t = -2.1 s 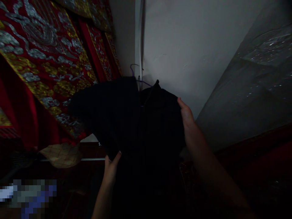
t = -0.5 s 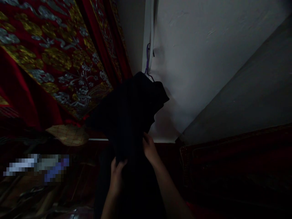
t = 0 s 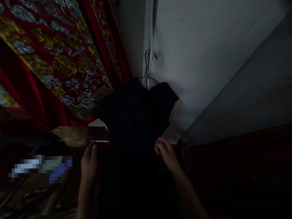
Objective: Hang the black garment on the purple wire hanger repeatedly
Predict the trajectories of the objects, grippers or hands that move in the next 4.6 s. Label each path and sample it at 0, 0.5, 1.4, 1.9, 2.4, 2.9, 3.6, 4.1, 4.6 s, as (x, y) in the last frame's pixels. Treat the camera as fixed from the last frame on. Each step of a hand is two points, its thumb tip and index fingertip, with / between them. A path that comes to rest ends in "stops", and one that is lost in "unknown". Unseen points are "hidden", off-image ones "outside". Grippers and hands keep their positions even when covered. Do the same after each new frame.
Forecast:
black garment: (135, 140) (143, 136) (152, 136) (139, 127) (141, 134) (150, 145) (146, 158) (146, 144) (141, 143)
left hand: (98, 145)/(99, 143) (150, 145)/(151, 148) (151, 94)/(153, 94) (80, 89)/(87, 90) (109, 114)/(113, 114) (138, 118)/(138, 121) (140, 118)/(142, 119) (138, 130)/(141, 131) (129, 133)/(129, 135)
right hand: (155, 142)/(157, 147) (150, 141)/(150, 147) (156, 93)/(155, 101) (152, 120)/(154, 124) (140, 108)/(143, 117) (162, 125)/(161, 132) (140, 140)/(139, 126) (152, 109)/(153, 112) (151, 99)/(149, 99)

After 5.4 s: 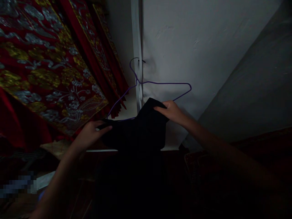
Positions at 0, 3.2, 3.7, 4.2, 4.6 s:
black garment: (138, 155) (133, 170) (149, 169) (143, 134) (137, 139)
purple wire hanger: (141, 96) (118, 123) (124, 140) (166, 93) (146, 91)
left hand: (113, 128)/(110, 132) (132, 112)/(131, 115) (155, 123)/(166, 123) unknown
right hand: (155, 108)/(161, 114) (157, 155)/(143, 137) unknown

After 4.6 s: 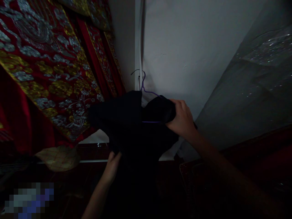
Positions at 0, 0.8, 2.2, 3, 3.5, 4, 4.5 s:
black garment: (136, 146) (128, 154) (138, 152) (143, 148) (136, 148) (148, 157) (143, 186)
left hand: (123, 149)/(122, 148) (117, 172)/(116, 171) (141, 166)/(143, 164) (140, 125)/(141, 118) (104, 102)/(107, 105) (120, 135)/(120, 138) (151, 148)/(155, 150)
right hand: (167, 119)/(168, 100) (139, 138)/(139, 137) (141, 161)/(139, 170) (145, 116)/(143, 124) (141, 134)/(141, 141) (141, 162)/(144, 172) (138, 156)/(138, 148)

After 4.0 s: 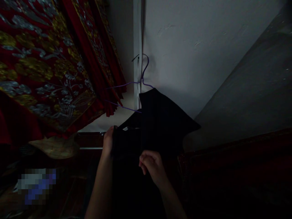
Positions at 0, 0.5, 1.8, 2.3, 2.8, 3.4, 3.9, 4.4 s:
black garment: (146, 149) (138, 181) (142, 153) (146, 150) (143, 152) (151, 153) (156, 144) (153, 140)
purple wire hanger: (140, 94) (140, 94) (140, 94) (140, 94) (140, 94) (150, 93) (143, 89) (143, 88)
left hand: (117, 126)/(117, 129) (149, 142)/(154, 144) (114, 125)/(113, 130) (108, 123)/(101, 130) (105, 106)/(109, 103) (124, 92)/(125, 93) (123, 90)/(124, 92) (106, 90)/(113, 91)
right hand: (138, 155)/(141, 165) (135, 149)/(135, 140) (167, 109)/(172, 114) (166, 109)/(167, 113) (162, 113)/(162, 117) (186, 119)/(191, 95) unknown

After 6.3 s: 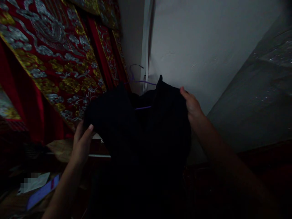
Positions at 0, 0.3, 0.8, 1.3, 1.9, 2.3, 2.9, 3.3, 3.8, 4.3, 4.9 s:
black garment: (141, 143) (139, 150) (127, 154) (126, 149) (142, 147) (140, 147) (146, 148) (147, 146) (135, 144) (146, 154) (144, 178)
purple wire hanger: (138, 93) (145, 105) (145, 100) stops
left hand: (94, 124)/(93, 119) (121, 146)/(119, 145) (115, 155)/(112, 154) (110, 155)/(105, 153) (143, 157)/(143, 154) (144, 158)/(145, 160) (141, 110)/(143, 107) (147, 110)/(148, 111) (92, 99)/(93, 101) (120, 135)/(121, 138) (154, 150)/(157, 150)
right hand: (180, 87)/(176, 90) (190, 112)/(185, 112) (141, 146)/(139, 149) (135, 146)/(135, 150) (144, 157)/(143, 162) (145, 115)/(143, 120) (148, 107)/(146, 114) (152, 107)/(151, 116) (142, 137)/(145, 143) (140, 168)/(143, 177) (148, 154)/(148, 148)

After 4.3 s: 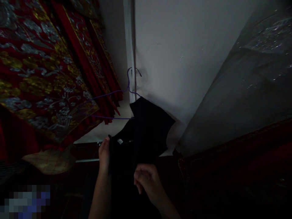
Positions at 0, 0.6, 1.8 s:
black garment: (139, 155) (137, 183) (131, 164)
left hand: (110, 138)/(112, 141) (146, 151)/(149, 151) (102, 146)/(101, 150)
right hand: (133, 172)/(137, 182) (141, 155)/(141, 148) (147, 118)/(155, 124)

